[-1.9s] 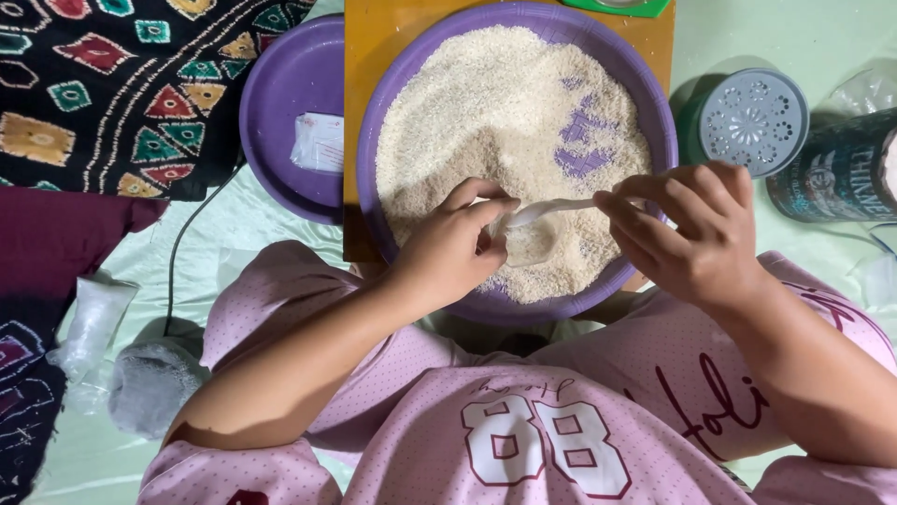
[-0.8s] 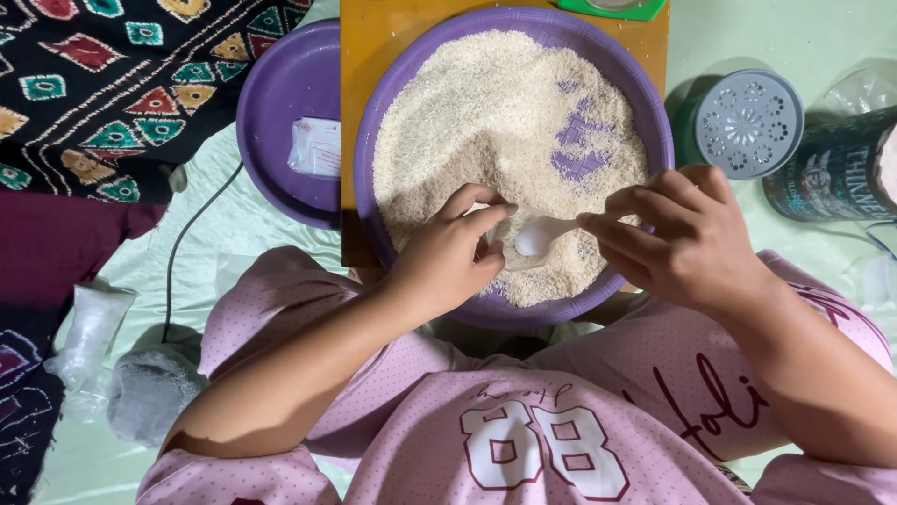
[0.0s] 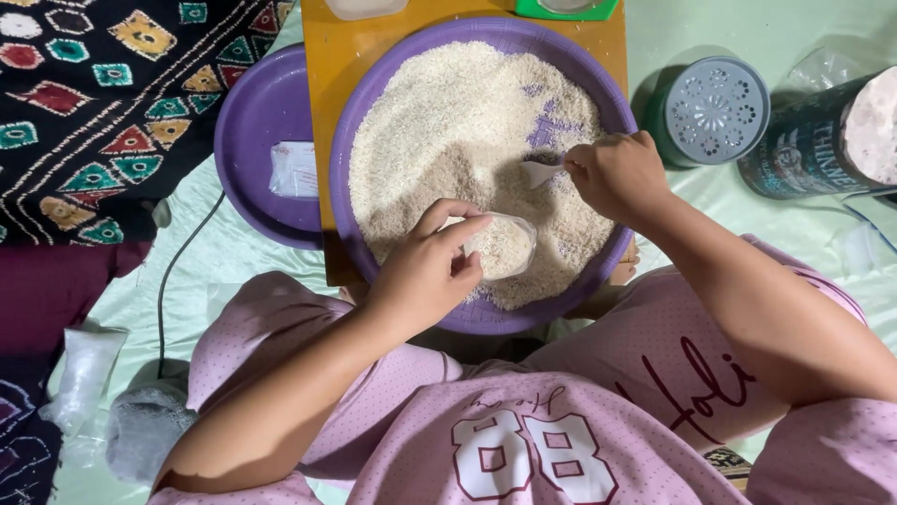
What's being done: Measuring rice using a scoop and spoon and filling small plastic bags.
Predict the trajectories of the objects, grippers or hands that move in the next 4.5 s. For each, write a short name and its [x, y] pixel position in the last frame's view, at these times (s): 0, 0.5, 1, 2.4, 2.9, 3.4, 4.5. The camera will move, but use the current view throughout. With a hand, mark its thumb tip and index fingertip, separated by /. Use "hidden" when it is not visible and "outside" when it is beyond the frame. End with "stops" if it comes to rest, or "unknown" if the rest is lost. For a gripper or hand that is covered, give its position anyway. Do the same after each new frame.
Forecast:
white plastic spoon: [554, 170] [566, 165] [543, 203] [540, 235] [576, 179] [580, 157] [564, 167]
right hand: [574, 171]/[572, 165] [596, 163]/[594, 153] [581, 195]/[574, 188] [564, 234]/[561, 224] [624, 163]/[618, 170] [616, 154]/[615, 159] [606, 168]/[601, 163]

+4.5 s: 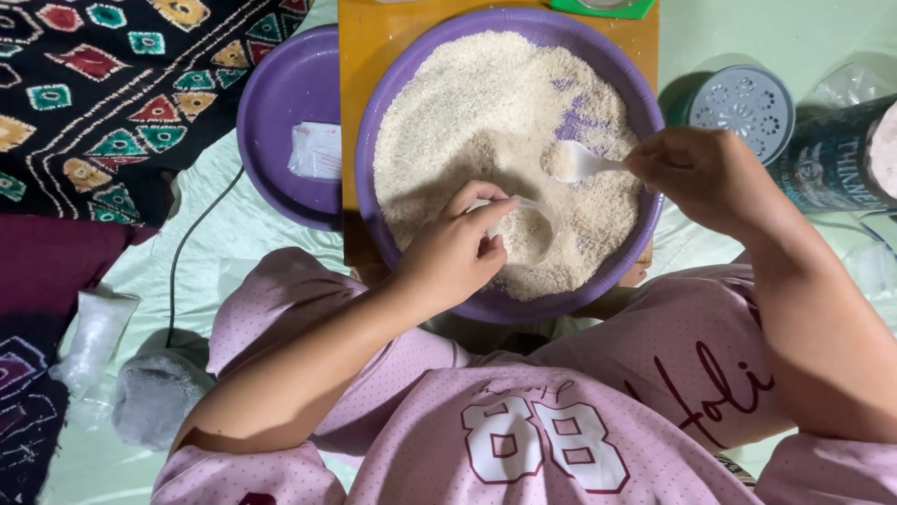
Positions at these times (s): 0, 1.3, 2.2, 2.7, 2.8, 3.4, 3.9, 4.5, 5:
white plastic spoon: [594, 164] [554, 217] [610, 189] [594, 181] [594, 178] [572, 205] [560, 226] stops
right hand: [638, 168]/[632, 163] [599, 207]/[597, 208] [645, 181]/[644, 184] [626, 176]/[628, 176] [630, 171]/[631, 170] [609, 209]/[607, 197] [603, 219]/[602, 215] [593, 223]/[586, 214] [587, 224]/[582, 215]

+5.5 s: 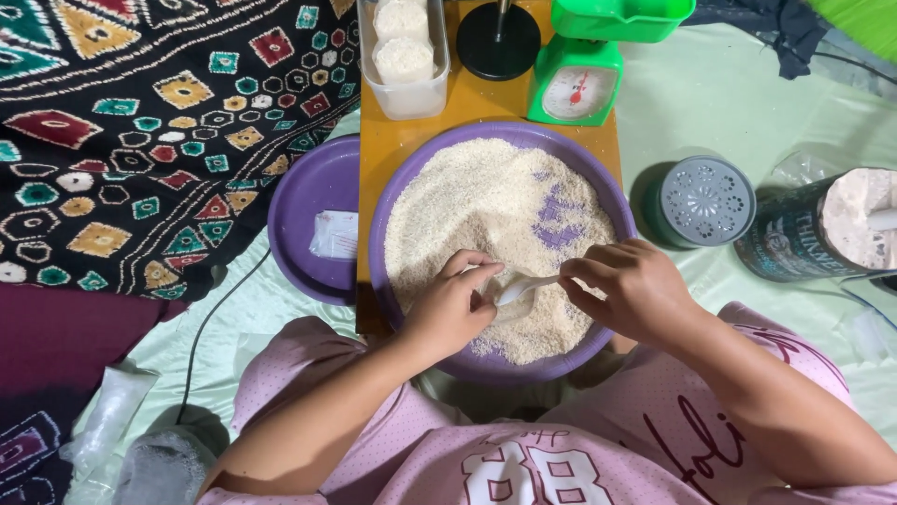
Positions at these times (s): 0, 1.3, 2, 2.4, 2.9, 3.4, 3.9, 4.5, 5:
white plastic spoon: [538, 282] [560, 241] [575, 235] [538, 271] [546, 296] [535, 304] [534, 306] [599, 217] [574, 233]
right hand: [566, 281]/[564, 274] [578, 239]/[579, 235] [607, 235]/[602, 229] [576, 267]/[571, 259] [578, 313]/[577, 304] [565, 330]/[566, 321] [559, 332]/[553, 320] [620, 195]/[608, 208] [591, 212]/[580, 223]

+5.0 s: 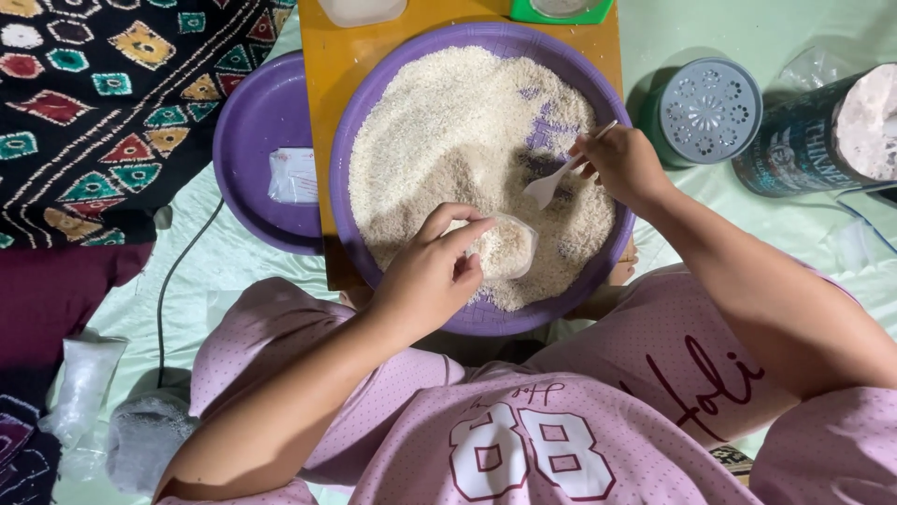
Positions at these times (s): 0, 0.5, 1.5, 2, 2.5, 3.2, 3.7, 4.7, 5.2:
white plastic spoon: [568, 167] [586, 142] [543, 256] [587, 132] [567, 159] [584, 170] [547, 253] [525, 262] [534, 258]
right hand: [587, 142]/[574, 155] [615, 99]/[601, 120] [563, 287]/[560, 269] [616, 101]/[604, 111] [597, 128]/[580, 144] [628, 128]/[615, 141] [592, 279]/[576, 269] [540, 289]/[539, 279] [557, 303]/[557, 287]

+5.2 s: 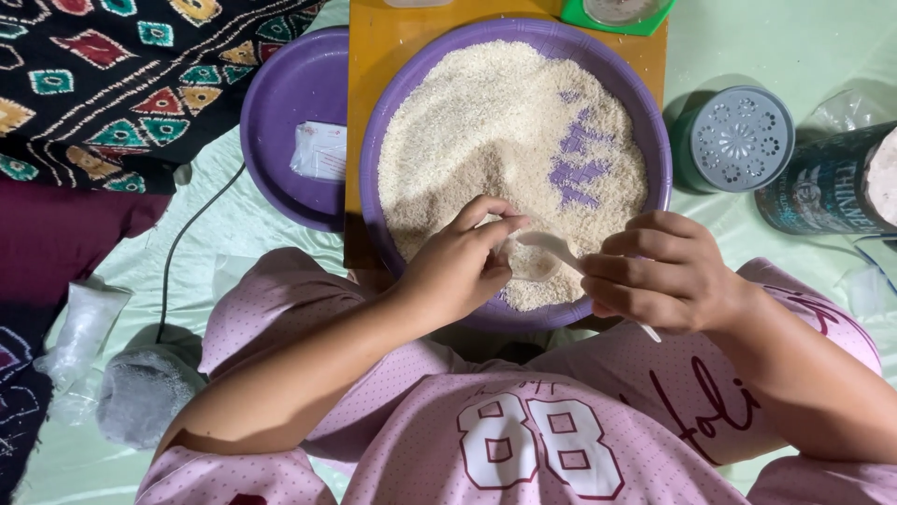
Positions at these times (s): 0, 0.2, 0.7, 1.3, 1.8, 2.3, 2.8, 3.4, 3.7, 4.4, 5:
white plastic spoon: [569, 258] [565, 261] [634, 147] [592, 177] [619, 176] [589, 220] [570, 269] [578, 258] [647, 139] [592, 163] [607, 197]
right hand: [588, 305]/[588, 290] [576, 293]/[582, 291] [661, 126]/[654, 132] [626, 142]/[610, 160] [675, 130]/[651, 151] [626, 202]/[606, 209] [587, 305]/[583, 290] [627, 295]/[614, 282] [679, 117]/[667, 127] [631, 139]/[611, 153] [657, 152]/[630, 174]

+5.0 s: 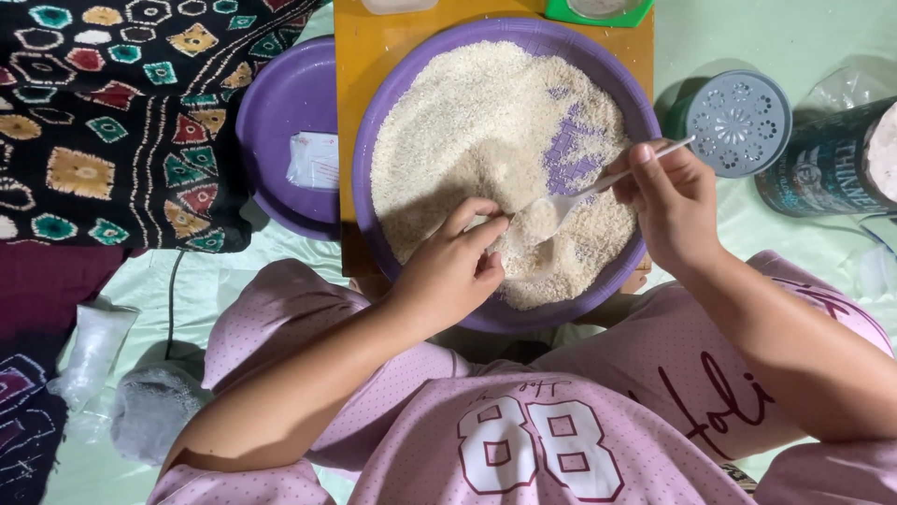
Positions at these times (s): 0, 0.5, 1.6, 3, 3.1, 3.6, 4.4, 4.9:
white plastic spoon: [591, 189] [585, 211] [622, 130] [580, 202] [573, 215] [584, 218] [572, 271] [598, 141]
right hand: [638, 140]/[613, 165] [622, 193]/[620, 203] [654, 110]/[646, 115] [615, 163]/[593, 185] [595, 181]/[580, 199] [628, 204]/[616, 220] [589, 302]/[589, 290] [624, 119]/[612, 129]

